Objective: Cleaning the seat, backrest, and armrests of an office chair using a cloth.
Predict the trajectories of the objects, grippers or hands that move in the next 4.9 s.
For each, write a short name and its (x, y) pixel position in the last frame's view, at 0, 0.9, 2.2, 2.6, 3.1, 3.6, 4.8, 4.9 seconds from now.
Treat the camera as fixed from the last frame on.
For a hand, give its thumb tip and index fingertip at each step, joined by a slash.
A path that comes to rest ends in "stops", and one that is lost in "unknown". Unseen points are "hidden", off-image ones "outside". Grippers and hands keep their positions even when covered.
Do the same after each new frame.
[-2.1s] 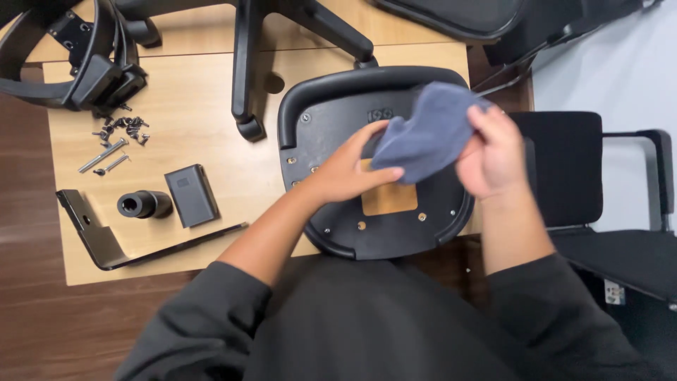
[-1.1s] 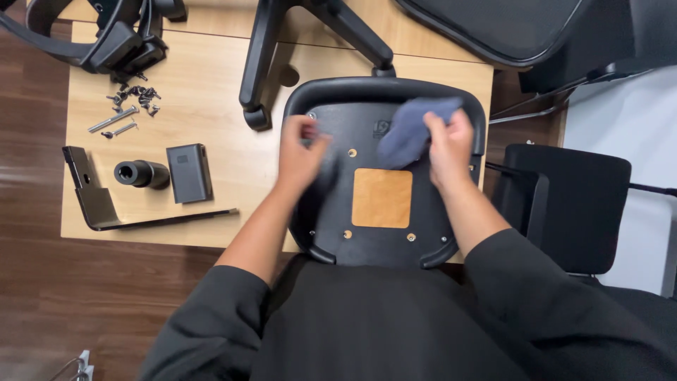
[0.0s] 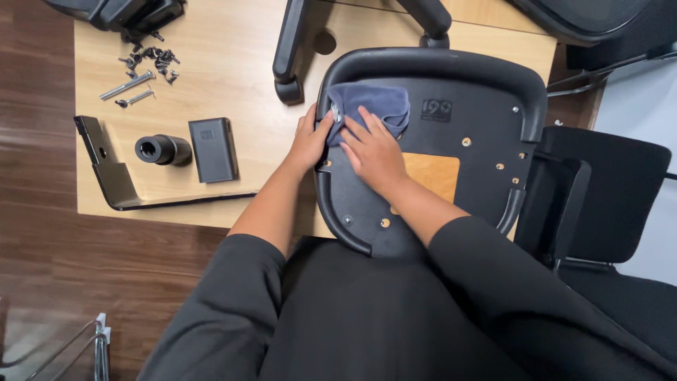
blue cleaning cloth: (370, 108) (358, 138) (408, 221) (450, 103) (449, 76) (480, 84) (487, 153) (456, 162)
black office chair seat: (427, 151) (428, 149) (422, 144) (431, 136) (436, 138) (434, 136) (428, 130) (426, 134)
left hand: (330, 115)/(318, 102) (326, 113)/(323, 103) (327, 105)/(313, 92) (334, 107)/(321, 92) (338, 104)/(322, 86) (337, 102)/(323, 85) (333, 98)/(318, 82) (332, 100)/(320, 84)
right hand: (343, 147)/(342, 131) (336, 174)/(329, 146) (396, 245)/(392, 217) (427, 123)/(442, 96) (454, 95)/(462, 64) (474, 112)/(487, 84) (473, 177)/(488, 152) (444, 188)/(456, 160)

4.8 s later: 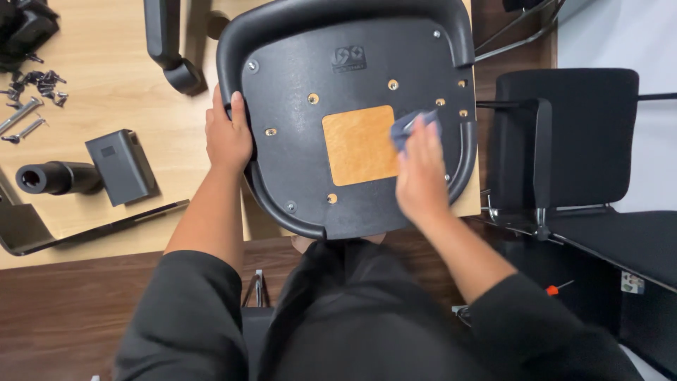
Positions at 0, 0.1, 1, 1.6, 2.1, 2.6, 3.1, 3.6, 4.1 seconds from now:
blue cleaning cloth: (413, 128) (381, 143) (417, 99) (435, 27) (302, 20) (220, 67) (336, 26) (403, 22) (458, 46)
black office chair seat: (349, 114) (349, 119) (353, 123) (357, 131) (354, 131) (358, 131) (351, 135) (355, 135) (354, 140)
right hand: (403, 157)/(413, 127) (374, 173)/(380, 141) (404, 108)/(417, 77) outside (306, 2)/outside (201, 71)/(210, 62) (356, 23)/(362, 1) (325, 10)/outside (467, 36)/(469, 46)

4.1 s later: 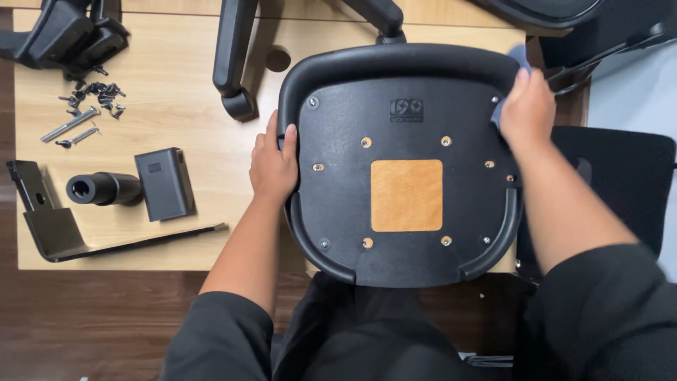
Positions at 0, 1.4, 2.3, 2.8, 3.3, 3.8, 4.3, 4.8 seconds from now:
blue cleaning cloth: (512, 79) (304, 102) (322, 226) (333, 240) (350, 245) (426, 109) (388, 219) (389, 117)
black office chair seat: (404, 165) (408, 154) (408, 151) (405, 144) (408, 141) (404, 150) stops
left hand: (292, 129)/(275, 111) (258, 92)/(287, 99) (292, 94)/(274, 77) (287, 94)/(268, 76) (288, 93)/(268, 75) (289, 100)/(271, 83) stops
right hand: (523, 71)/(522, 79) (288, 140)/(279, 108) (305, 271)/(291, 250) (341, 283)/(336, 273) (346, 283)/(326, 262) (430, 123)/(436, 101) (395, 246)/(382, 219) (361, 152)/(356, 121)

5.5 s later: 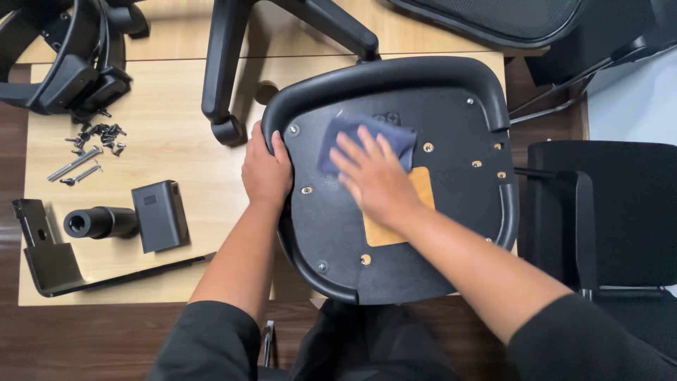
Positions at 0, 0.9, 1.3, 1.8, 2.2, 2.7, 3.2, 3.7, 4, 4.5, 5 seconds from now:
blue cleaning cloth: (368, 143) (417, 107) (412, 215) (432, 141) (451, 88) (498, 192) (499, 185) (528, 176) (490, 236) (476, 92) (358, 62)
black office chair seat: (390, 180) (388, 178) (385, 175) (385, 169) (390, 169) (381, 165) (381, 159) (382, 158) (377, 153) (385, 165) (387, 171)
right hand: (341, 182)/(332, 153) (386, 142)/(383, 112) (437, 208)/(431, 207) (409, 182)/(402, 158) (456, 76)/(458, 65) (489, 226)/(485, 207) (496, 200)/(508, 173) (547, 168)/(531, 161) (499, 225)/(505, 208) (473, 31)/(472, 40) (290, 74)/(305, 79)

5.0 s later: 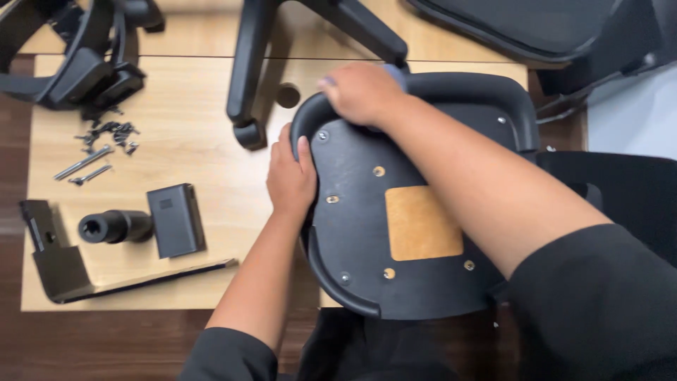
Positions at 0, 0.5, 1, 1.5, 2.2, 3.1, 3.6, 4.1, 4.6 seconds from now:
blue cleaning cloth: (391, 78) (336, 172) (357, 270) (476, 259) (592, 197) (551, 236) (533, 252) (451, 219) (429, 229)
black office chair seat: (418, 195) (429, 194) (425, 186) (430, 192) (503, 154) (436, 230) (408, 218) (419, 247) (419, 247)
left hand: (302, 139)/(288, 123) (246, 131)/(289, 129) (298, 138)/(298, 128) (316, 172)/(307, 181) (240, 167)/(279, 131) (286, 201)/(293, 175) (288, 201)/(284, 177) (418, 242)/(416, 197) (414, 222)/(415, 212)
right hand: (320, 86)/(332, 91) (291, 222)/(297, 202) (326, 339)/(342, 321) (483, 213)/(473, 220) (666, 133)/(606, 135) (567, 206)/(551, 187) (533, 205)/(532, 197) (471, 197)/(465, 168) (440, 217)/(427, 186)

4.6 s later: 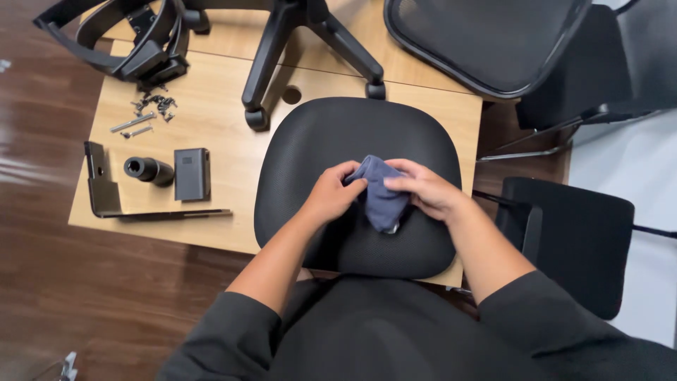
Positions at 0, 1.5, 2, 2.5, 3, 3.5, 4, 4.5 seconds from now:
blue cleaning cloth: (381, 193) (366, 99) (292, 128) (276, 171) (394, 48) (306, 237) (299, 192) (352, 139)
black office chair seat: (358, 187) (364, 176) (360, 177) (362, 182) (365, 186) (376, 187) (374, 189) (359, 193)
left hand: (366, 181)/(370, 177) (287, 193)/(312, 199) (274, 193)/(306, 199) (279, 200)/(305, 202) (284, 193)/(311, 197) (272, 194)/(295, 199) (265, 192)/(296, 194) (276, 194)/(297, 190)
right hand: (388, 182)/(385, 163) (332, 98)/(336, 84) (294, 114)/(301, 127) (293, 209)/(267, 190) (380, 56)/(378, 67) (330, 263)/(299, 243) (298, 236)/(271, 209) (367, 116)/(359, 114)

